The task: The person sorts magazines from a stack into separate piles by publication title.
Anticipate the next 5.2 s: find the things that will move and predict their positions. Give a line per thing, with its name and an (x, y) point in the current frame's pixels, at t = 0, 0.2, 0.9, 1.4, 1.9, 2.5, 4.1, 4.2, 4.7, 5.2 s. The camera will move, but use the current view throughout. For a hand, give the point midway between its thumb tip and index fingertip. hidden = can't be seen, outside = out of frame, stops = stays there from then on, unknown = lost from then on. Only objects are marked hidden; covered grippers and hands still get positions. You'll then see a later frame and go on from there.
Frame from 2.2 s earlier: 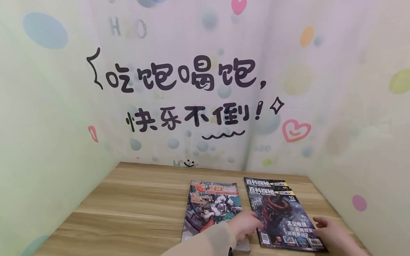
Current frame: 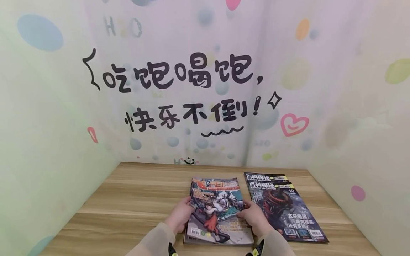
comic magazine with orange title: (217, 207) (216, 205) (214, 206) (199, 201) (174, 195) (155, 195) (150, 195) stops
left hand: (192, 203) (191, 204) (189, 203) (172, 202) (149, 196) (130, 195) unknown
right hand: (240, 207) (240, 206) (239, 208) (223, 201) (197, 193) (178, 196) (185, 197) (190, 196) (216, 195) (235, 200)

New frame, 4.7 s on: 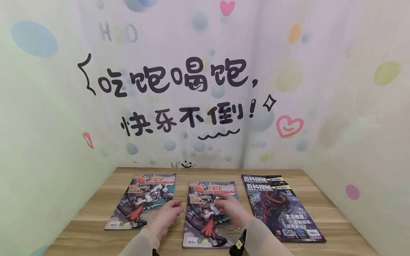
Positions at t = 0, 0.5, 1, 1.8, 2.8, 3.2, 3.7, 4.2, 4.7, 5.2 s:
left hand: (181, 204) (187, 208) (187, 211) (188, 210) (188, 211) (188, 214) (187, 213) (188, 211) stops
right hand: (214, 197) (233, 202) (238, 208) (239, 208) (241, 207) (241, 207) (242, 207) (242, 208) stops

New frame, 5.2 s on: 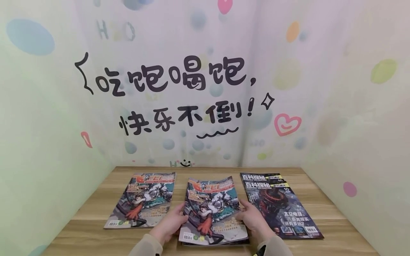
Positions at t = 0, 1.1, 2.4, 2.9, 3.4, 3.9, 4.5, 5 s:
comic magazine with orange title: (212, 209) (165, 203) (140, 211) stops
left hand: (186, 208) (139, 207) (115, 213) (113, 213) unknown
right hand: (238, 207) (192, 201) (163, 209) (165, 211) (168, 213) (188, 204) (211, 203) (226, 203)

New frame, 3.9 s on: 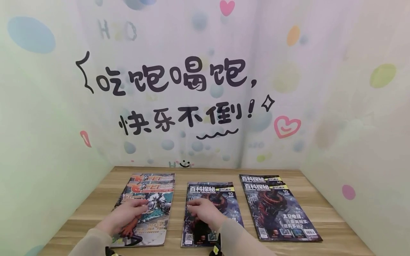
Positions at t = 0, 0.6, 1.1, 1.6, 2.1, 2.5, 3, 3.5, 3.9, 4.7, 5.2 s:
left hand: (148, 204) (182, 208) (188, 208) (188, 209) (188, 213) (187, 213) (188, 212) stops
right hand: (187, 205) (210, 204) (226, 204) (233, 207) (234, 210) (235, 211) (237, 211) (237, 210) stops

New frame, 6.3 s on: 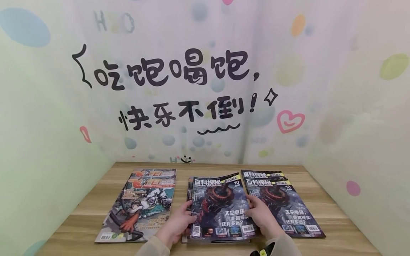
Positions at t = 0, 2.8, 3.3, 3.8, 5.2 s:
dark science magazine: (220, 205) (286, 215) stops
comic magazine with orange title: (190, 211) (190, 211) (190, 211) (190, 211) (214, 208)
left hand: (193, 208) (266, 224) (260, 218) (242, 206) (191, 199)

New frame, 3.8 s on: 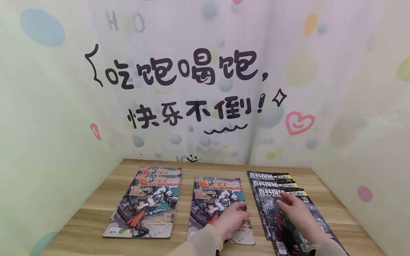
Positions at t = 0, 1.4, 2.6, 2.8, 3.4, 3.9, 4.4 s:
left hand: (247, 207) (196, 198) (197, 200) (196, 199) stops
right hand: (277, 196) (244, 201) stops

